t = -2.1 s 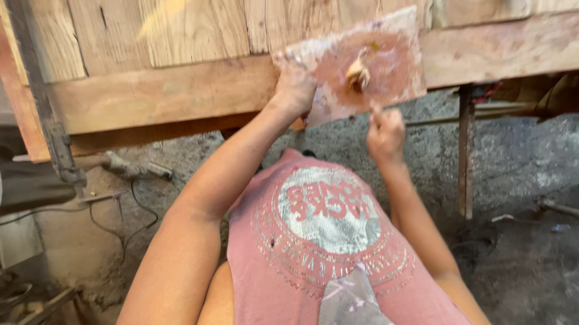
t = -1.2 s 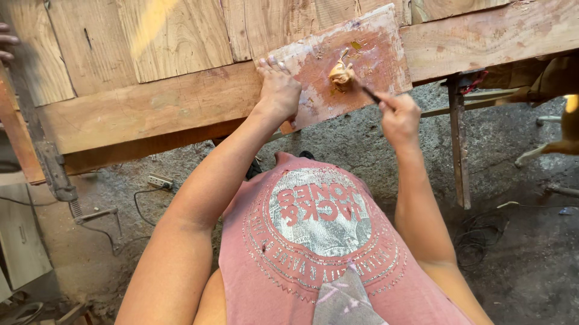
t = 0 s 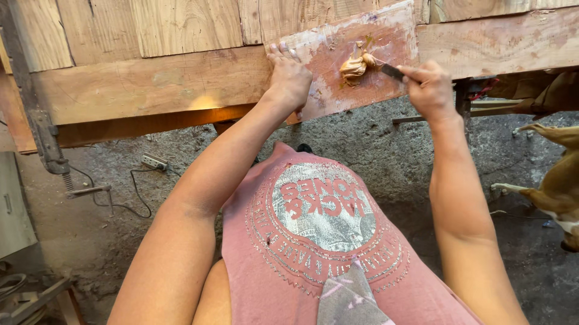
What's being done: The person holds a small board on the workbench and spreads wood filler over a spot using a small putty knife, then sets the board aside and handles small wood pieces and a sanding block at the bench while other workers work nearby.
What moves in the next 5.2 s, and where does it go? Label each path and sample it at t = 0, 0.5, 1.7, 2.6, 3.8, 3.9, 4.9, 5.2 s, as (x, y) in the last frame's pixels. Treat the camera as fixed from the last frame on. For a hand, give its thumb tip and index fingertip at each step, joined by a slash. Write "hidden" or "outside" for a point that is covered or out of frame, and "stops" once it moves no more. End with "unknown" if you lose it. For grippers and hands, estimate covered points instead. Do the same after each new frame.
small wooden board with filler: (348, 61) (347, 61) (357, 70) (359, 70) (349, 73) stops
small putty knife: (387, 70) (377, 74) (392, 78) (383, 84) (362, 130) (364, 132) (395, 133) (388, 124)
left hand: (293, 116)/(292, 61) (296, 107)/(293, 56) (299, 121)/(296, 60) (301, 122)/(301, 61) (295, 127)/(289, 60) (294, 126)/(289, 58) (294, 102)/(291, 51) (296, 100)/(293, 46)
right hand: (406, 76)/(399, 66) (402, 83)/(388, 76) (403, 102)/(405, 87) (390, 108)/(390, 94) (361, 150)/(366, 134) (364, 151)/(367, 139) (397, 151)/(405, 138) (389, 140)/(397, 124)

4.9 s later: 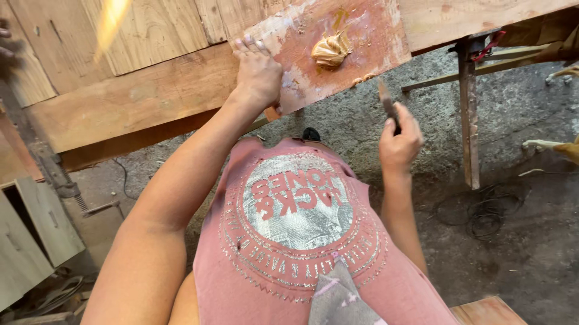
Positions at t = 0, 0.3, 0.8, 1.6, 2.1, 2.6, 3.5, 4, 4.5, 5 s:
small wooden board with filler: (329, 47) (331, 45) (326, 36) (310, 22) (309, 17) (313, 16) (298, 24) (302, 23) (301, 21) (318, 11)
small putty knife: (387, 103) (378, 94) (355, 96) (386, 47) (364, 53) (357, 16) outside outside outside outside
left hand: (276, 89)/(260, 35) (277, 86)/(260, 29) (280, 104)/(262, 37) (269, 83)/(244, 16) (271, 80)/(255, 5) (275, 69)/(252, 10) (238, 20)/(227, 14) (244, 17)/(224, 10) (245, 9)/(224, 4) (251, 9)/outside
right hand: (392, 122)/(398, 107) (382, 112)/(387, 92) (372, 110)/(372, 94) (398, 63)/(397, 53) (374, 69)/(376, 60) (368, 31)/(373, 22) outside outside outside outside

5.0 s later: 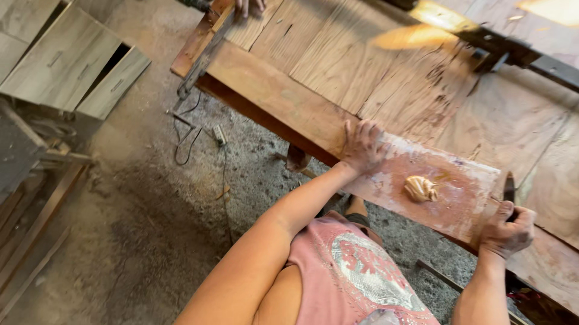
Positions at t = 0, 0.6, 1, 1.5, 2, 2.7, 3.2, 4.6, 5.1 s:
small wooden board with filler: (425, 188) (430, 189) (431, 188) (419, 186) (406, 183) (405, 182) (406, 183) (403, 179) (368, 172)
small putty knife: (509, 192) (517, 194) (515, 193) (503, 199) (478, 246) (480, 246) (476, 242) hidden hidden
left hand: (389, 146)/(382, 128) (394, 146)/(386, 128) (395, 145)/(388, 127) (386, 145)/(379, 130) (379, 143)/(373, 130) (380, 143)/(372, 131) (380, 143)/(372, 130) (352, 172)/(343, 168) (306, 174)/(303, 174)
right hand: (506, 204)/(509, 215) (514, 206)/(518, 216) (513, 206)/(516, 216) (506, 208)/(510, 213) (483, 259)/(487, 263) (486, 258)/(489, 261) (482, 256)/(487, 259) outside outside

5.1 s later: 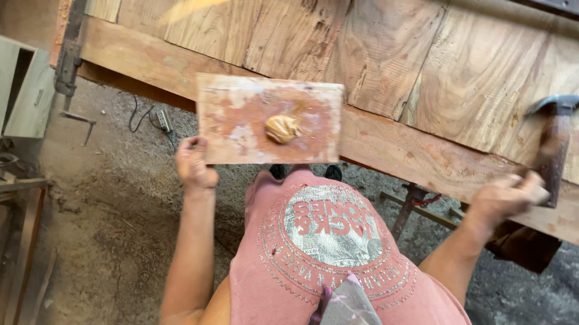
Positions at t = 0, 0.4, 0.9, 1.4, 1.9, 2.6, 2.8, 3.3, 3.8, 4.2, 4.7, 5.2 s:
small wooden board with filler: (270, 120) (149, 118) (149, 108) (143, 108) (138, 70) (270, 75) stops
small putty knife: hidden (362, 78) (298, 9) (289, 31) (311, 123) (383, 166) (377, 162) (379, 156) stops
claw hammer: (554, 146) (540, 140) stops
left hand: (202, 138)/(202, 139) (122, 169)/(115, 167) (109, 146)/(102, 145) (99, 139)/(105, 130) (83, 105)/(86, 85) (207, 88)/(221, 87) stops
right hand: (518, 179)/(526, 172) (377, 92)/(374, 82) (307, 15)/outside (295, 46)/(289, 34) (318, 135)/(322, 121) (380, 177)/(391, 171) (381, 172)/(386, 175) (383, 166)/(387, 171) stops

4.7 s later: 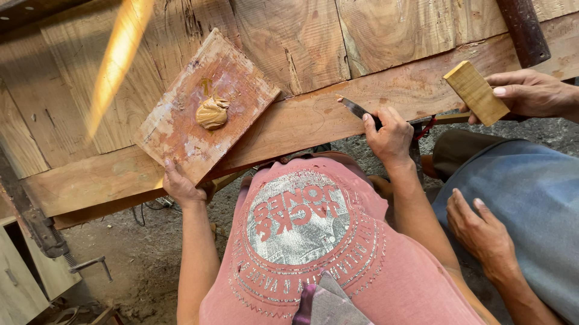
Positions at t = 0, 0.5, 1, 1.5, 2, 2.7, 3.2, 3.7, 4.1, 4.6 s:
small putty knife: (356, 109) (355, 110) (356, 110) (357, 109) (356, 105) (364, 58) (334, 29) (341, 43) (333, 48) (348, 48)
left hand: (165, 161)/(174, 151) (166, 162)/(176, 153) (166, 162)/(174, 152) (167, 163)/(175, 152) (168, 159)/(176, 152) (169, 155)/(180, 149) (174, 154)/(184, 149) (178, 157)/(187, 151) stops
right hand: (366, 116)/(373, 118) (366, 115)/(375, 119) (366, 115)/(374, 119) (366, 114)/(374, 117) (366, 112)/(374, 115) (356, 64)/(362, 65) (316, 29)/(319, 28) (324, 37)/(327, 36) (318, 43)/(320, 42) (330, 42)/(332, 41)

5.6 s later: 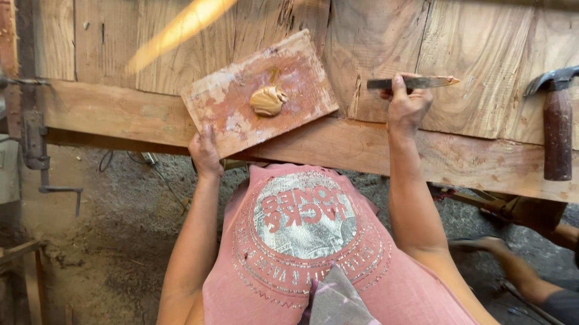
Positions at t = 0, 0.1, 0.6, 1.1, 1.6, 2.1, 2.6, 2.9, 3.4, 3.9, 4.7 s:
small wooden board with filler: (260, 95) (260, 95) (260, 95) (262, 95) (230, 112) (175, 136) (237, 105) (266, 107) stops
small putty knife: (412, 83) (409, 81) (393, 97) (401, 80) (370, 101) (364, 116) (346, 139) (334, 120) (322, 119) (320, 118) (317, 125)
left hand: (204, 124)/(212, 120) (204, 122)/(214, 120) (207, 124)/(214, 123) (206, 121)/(215, 121) (174, 147)/(185, 147) (116, 185)/(132, 173) (167, 125)/(184, 128) (210, 95)/(197, 92) (202, 94)/(199, 97) (200, 92)/(198, 94) (202, 96)/(198, 100)
right hand: (399, 75)/(398, 75) (398, 73)/(396, 73) (383, 85)/(384, 84) (382, 80)/(377, 84) (356, 104)/(360, 105) (350, 117)/(349, 121) (335, 161)/(340, 161) (331, 129)/(342, 128) (325, 123)/(338, 124) (323, 122)/(337, 122) (318, 127)/(332, 130)

